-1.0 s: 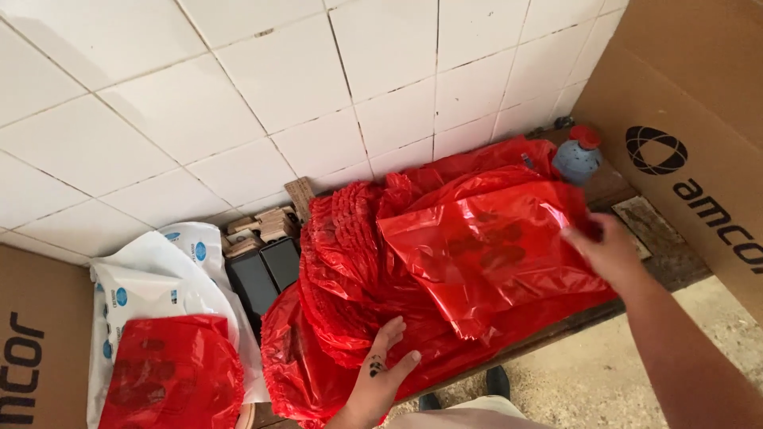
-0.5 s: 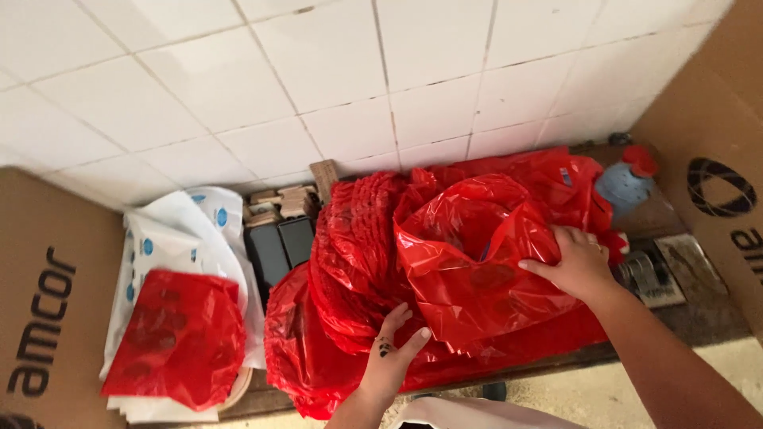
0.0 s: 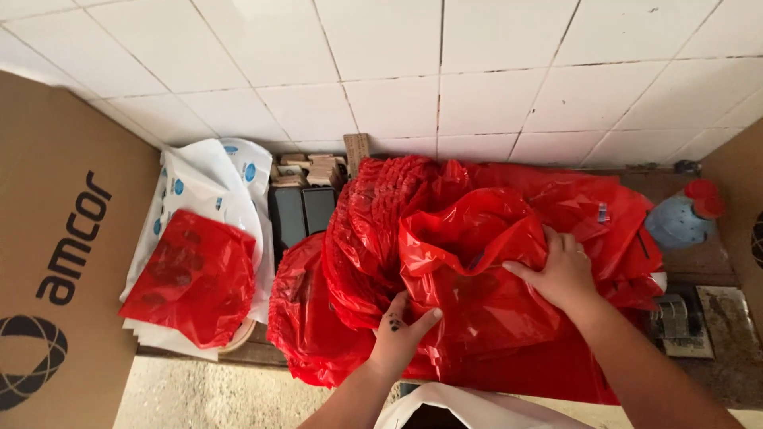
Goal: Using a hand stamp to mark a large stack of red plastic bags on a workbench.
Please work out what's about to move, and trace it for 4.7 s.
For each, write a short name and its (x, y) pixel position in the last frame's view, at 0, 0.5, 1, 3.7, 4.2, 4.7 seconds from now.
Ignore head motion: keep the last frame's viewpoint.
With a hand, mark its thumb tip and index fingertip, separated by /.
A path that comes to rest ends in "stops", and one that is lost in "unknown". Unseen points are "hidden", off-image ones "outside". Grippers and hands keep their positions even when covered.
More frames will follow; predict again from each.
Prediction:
red plastic bag with ink marks: (479, 276) (480, 294) (479, 309) hidden hidden hidden
stack of red plastic bags: (399, 244) (399, 244) (399, 244) (438, 256) (414, 253) (439, 235)
left hand: (439, 309)/(426, 290) (427, 321)/(417, 292) (427, 349)/(435, 335) (411, 304)/(403, 265) (410, 331)/(407, 288) (324, 367)/(326, 344)
right hand: (506, 264)/(544, 224) (504, 277)/(542, 232) (450, 291)/(432, 255) (580, 350)/(556, 320) (403, 358)/(390, 332) (375, 346)/(365, 303)

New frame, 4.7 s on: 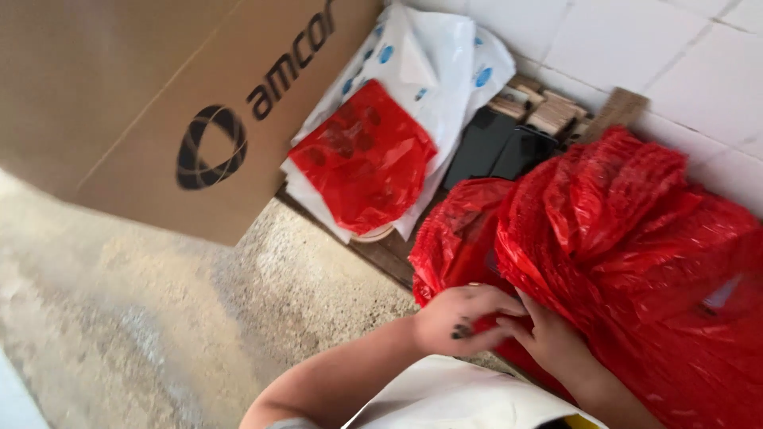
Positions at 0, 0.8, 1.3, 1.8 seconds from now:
stack of red plastic bags: (638, 256) (632, 275) (638, 279) (652, 275)
left hand: (508, 333)/(521, 313) (537, 328)/(543, 308) (528, 309)/(541, 306) (529, 291)/(576, 280)
right hand: (500, 321)/(514, 277) outside outside unknown

